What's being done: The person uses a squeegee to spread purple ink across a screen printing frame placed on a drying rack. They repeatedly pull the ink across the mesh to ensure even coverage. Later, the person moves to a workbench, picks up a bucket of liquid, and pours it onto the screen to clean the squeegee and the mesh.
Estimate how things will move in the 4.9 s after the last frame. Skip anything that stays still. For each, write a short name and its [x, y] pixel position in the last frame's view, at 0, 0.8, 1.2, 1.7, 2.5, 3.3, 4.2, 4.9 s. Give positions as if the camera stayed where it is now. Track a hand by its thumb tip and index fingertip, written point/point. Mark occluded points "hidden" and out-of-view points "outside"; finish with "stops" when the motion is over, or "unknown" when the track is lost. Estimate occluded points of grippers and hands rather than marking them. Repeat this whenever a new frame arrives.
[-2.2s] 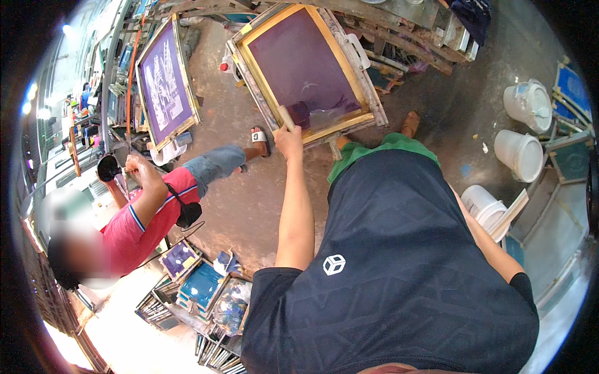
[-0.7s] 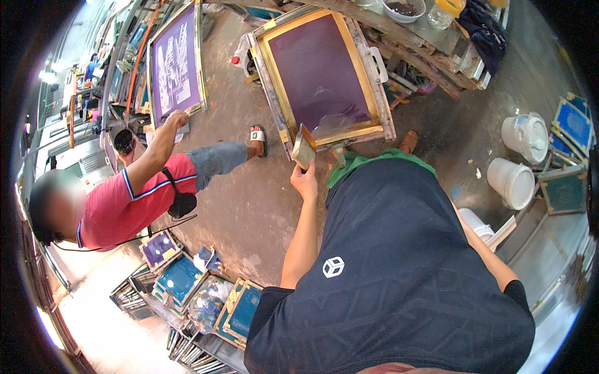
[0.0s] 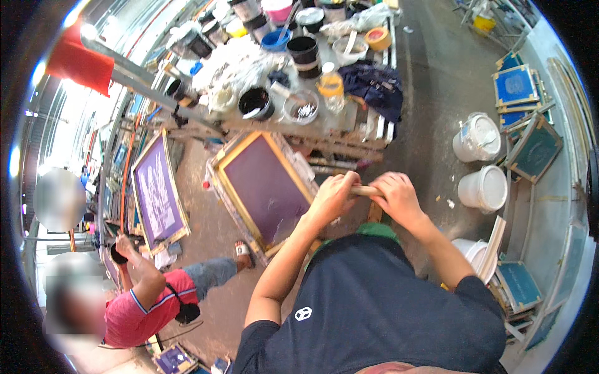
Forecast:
wooden squeegee with amber blade: [365, 191] [477, 216] [480, 171] [404, 122] [233, 239] [246, 220] [272, 232] [277, 217]
clear plastic tub with stir stick: [350, 49] [341, 52] [347, 18] [320, 154] [267, 277] [229, 320] [254, 300] [263, 275]
left hand: [358, 196]/[356, 179] [354, 63]/[327, 58] [364, 28]/[330, 22] [335, 184]/[288, 154] [286, 284]/[260, 257] [255, 330]/[235, 310] [278, 296]/[257, 291] [286, 274]/[264, 272]
right hand: [374, 199]/[375, 186] [478, 226]/[486, 221] [489, 178]/[496, 172] [407, 139]/[404, 129] [258, 247]/[256, 240] [254, 215]/[238, 217] [275, 224]/[271, 233] [277, 214]/[267, 210]

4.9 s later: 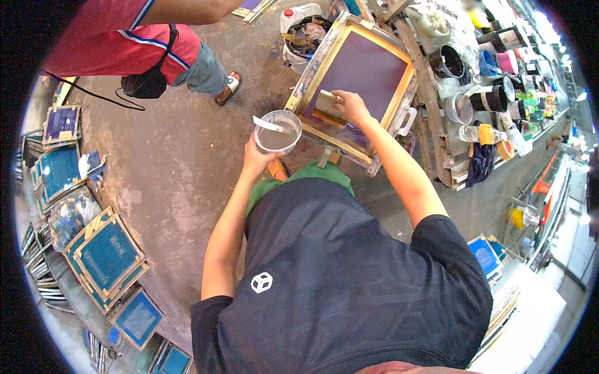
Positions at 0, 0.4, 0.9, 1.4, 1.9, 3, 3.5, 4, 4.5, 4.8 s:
wooden squeegee with amber blade: [331, 108] [340, 118] [388, 98] [424, 102] [427, 107] [410, 111] [408, 114] [401, 117] [415, 113] [407, 113]
clear plastic tub with stir stick: [278, 133] [288, 124] [343, 108] [363, 84] [358, 82] [343, 89] [335, 86] [337, 59] [347, 77] [360, 67]
left hand: [282, 153]/[263, 127] [291, 146]/[274, 117] [338, 133]/[329, 95] [368, 105]/[352, 67] [363, 104]/[343, 60] [345, 121]/[326, 68] [340, 116]/[317, 62] [346, 91]/[316, 33] [353, 107]/[323, 55] [370, 99]/[342, 44]
right hand: [335, 107]/[332, 95] [343, 113]/[339, 104] [400, 113]/[415, 96] [424, 131]/[450, 124] [426, 132]/[438, 121] [417, 138]/[433, 119] [416, 138]/[431, 120] [406, 140]/[420, 121] [420, 125]/[405, 114] [416, 127]/[401, 118]

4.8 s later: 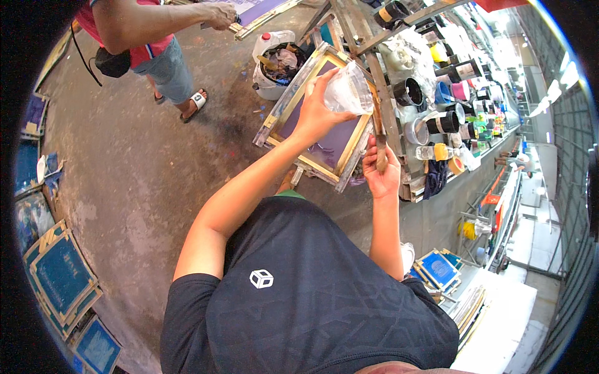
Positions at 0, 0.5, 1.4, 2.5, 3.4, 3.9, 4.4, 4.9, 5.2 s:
wooden squeegee with amber blade: [379, 133] [388, 137] [401, 140] [412, 130] [412, 136] [406, 129] [325, 122] [302, 122] [323, 153]
clear plastic tub with stir stick: [348, 91] [356, 102] [363, 89] [370, 86] [364, 82] [369, 95] [268, 76] [232, 103] [242, 101]
left hand: [353, 118]/[336, 70] [358, 131]/[347, 79] [370, 119]/[349, 67] [380, 111]/[360, 60] [371, 115]/[342, 59] [373, 130]/[350, 67] [283, 111]/[245, 70] [248, 133]/[207, 99] [254, 130]/[217, 94]
right hand: [386, 144]/[373, 137] [395, 145]/[386, 139] [392, 149]/[406, 141] [401, 137]/[413, 132] [402, 145]/[413, 138] [405, 145]/[413, 132] [339, 132]/[336, 118] [313, 127]/[304, 118] [331, 162]/[324, 152]

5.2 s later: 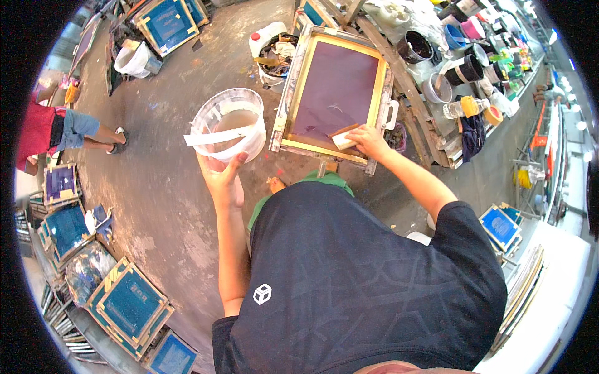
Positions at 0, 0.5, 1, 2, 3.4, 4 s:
wooden squeegee with amber blade: [346, 137] [336, 167] [355, 113] [338, 104] [303, 132] [341, 134]
clear plastic tub with stir stick: [227, 127] [240, 113] [224, 123] [216, 136] [210, 154] [259, 140]
left hand: [245, 153]/[206, 128] [247, 147]/[217, 118] [235, 151]/[200, 122] [221, 163]/[200, 131] [226, 181]/[192, 156] [271, 163]/[245, 138]
right hand: [357, 143]/[346, 135] [341, 175]/[337, 166] [363, 116]/[370, 108] [349, 112]/[349, 115] [309, 137]/[300, 132] [353, 135]/[341, 137]

